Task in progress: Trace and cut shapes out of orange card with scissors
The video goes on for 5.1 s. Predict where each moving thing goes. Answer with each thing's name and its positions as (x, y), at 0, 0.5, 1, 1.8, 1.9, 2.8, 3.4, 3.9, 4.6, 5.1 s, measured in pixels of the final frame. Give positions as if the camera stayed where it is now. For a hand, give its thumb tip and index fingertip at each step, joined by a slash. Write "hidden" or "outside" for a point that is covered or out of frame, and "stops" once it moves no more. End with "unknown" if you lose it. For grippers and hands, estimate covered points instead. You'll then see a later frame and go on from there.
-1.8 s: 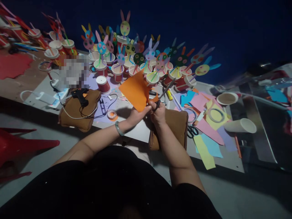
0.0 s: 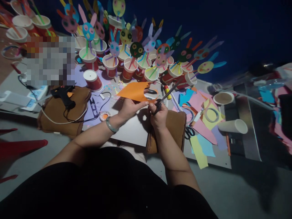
orange card sheet: (135, 92) (131, 91) (129, 91) (126, 89) (126, 89) (125, 88) (124, 88) (123, 88) (133, 86) (132, 85)
large black-handled scissors: (163, 100) (159, 100) (144, 102) stops
left hand: (151, 101)/(148, 92) (146, 96)/(143, 86) unknown
right hand: (150, 103)/(152, 105) (147, 104)/(149, 105) (136, 115)/(139, 111) (138, 113)/(143, 115) stops

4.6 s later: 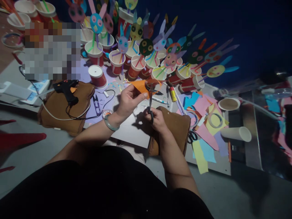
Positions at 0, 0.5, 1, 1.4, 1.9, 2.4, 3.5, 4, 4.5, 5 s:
orange card sheet: (141, 86) (140, 85) (140, 84) (142, 78) (141, 82) (142, 82) (149, 86) (149, 86) (150, 86) (152, 91)

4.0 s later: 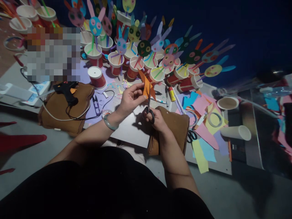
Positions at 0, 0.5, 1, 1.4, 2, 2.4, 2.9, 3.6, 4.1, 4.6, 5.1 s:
orange card sheet: (147, 86) (148, 86) (150, 90) (149, 92) (149, 92) (149, 93) (150, 93) (149, 94) (149, 95) (145, 98) (144, 101)
left hand: (148, 96)/(146, 84) (148, 96)/(146, 85) (148, 95)/(147, 85) (149, 95)/(145, 94) (150, 95)/(144, 97) (149, 95)/(144, 97) (150, 94)/(144, 96) (149, 94)/(143, 96) (149, 93)/(144, 96) (151, 95)/(144, 98) (150, 97)/(145, 98)

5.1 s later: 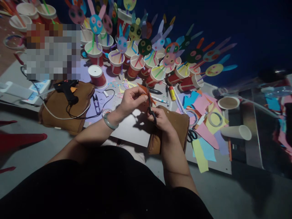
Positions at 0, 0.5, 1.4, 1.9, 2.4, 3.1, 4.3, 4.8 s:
orange card sheet: (144, 100) (146, 106) (157, 107) stops

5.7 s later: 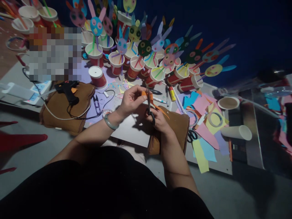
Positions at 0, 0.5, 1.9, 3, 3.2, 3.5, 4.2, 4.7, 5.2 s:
orange card sheet: (155, 106) (154, 107) (155, 105) (137, 105) stops
large black-handled scissors: (149, 103) (148, 104) (185, 112) (165, 100) (169, 99) (166, 100) (151, 105) stops
small orange card cutout: hidden hidden (146, 101) (151, 101) (154, 104) (152, 102) (149, 97) stops
left hand: (149, 96)/(145, 95) (149, 95)/(145, 96) (146, 103)/(145, 103) (154, 96)/(150, 101) (158, 105)/(151, 105) (154, 102)/(149, 102) (149, 98)/(145, 98) stops
right hand: (143, 117)/(148, 118) (142, 117)/(148, 118) (196, 121)/(174, 128) (151, 107)/(154, 107) (155, 105)/(156, 107) (153, 106)/(154, 108) (146, 117)/(147, 116) (145, 116)/(148, 116) (144, 116)/(148, 117)

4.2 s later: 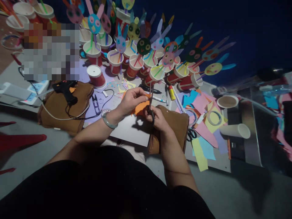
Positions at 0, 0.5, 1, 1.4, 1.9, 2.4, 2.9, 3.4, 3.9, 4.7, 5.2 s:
large black-handled scissors: (151, 104) (150, 104) (150, 103) (150, 104) (149, 103) (149, 103) (149, 103) (148, 103) (148, 104) (164, 99) (161, 99)
small orange card cutout: (149, 97) (148, 96) (148, 96) (147, 96) (146, 96) (145, 96) (144, 95) (144, 95) (144, 95) (153, 102) (155, 104)
left hand: (149, 97)/(145, 97) (149, 97)/(145, 97) (149, 97)/(144, 97) (148, 97)/(144, 97) (148, 97)/(143, 97) (148, 96)/(143, 97) (147, 96)/(142, 96) (147, 95)/(142, 96) (146, 95)/(142, 96) (154, 100)/(154, 105) (156, 104)/(155, 104)
right hand: (146, 116)/(147, 115) (145, 116)/(147, 116) (144, 115)/(147, 116) (144, 116)/(147, 116) (143, 116)/(147, 116) (143, 116)/(147, 117) (143, 116)/(147, 117) (143, 116)/(147, 117) (143, 116)/(147, 117) (152, 105)/(152, 105) (150, 105)/(154, 109)

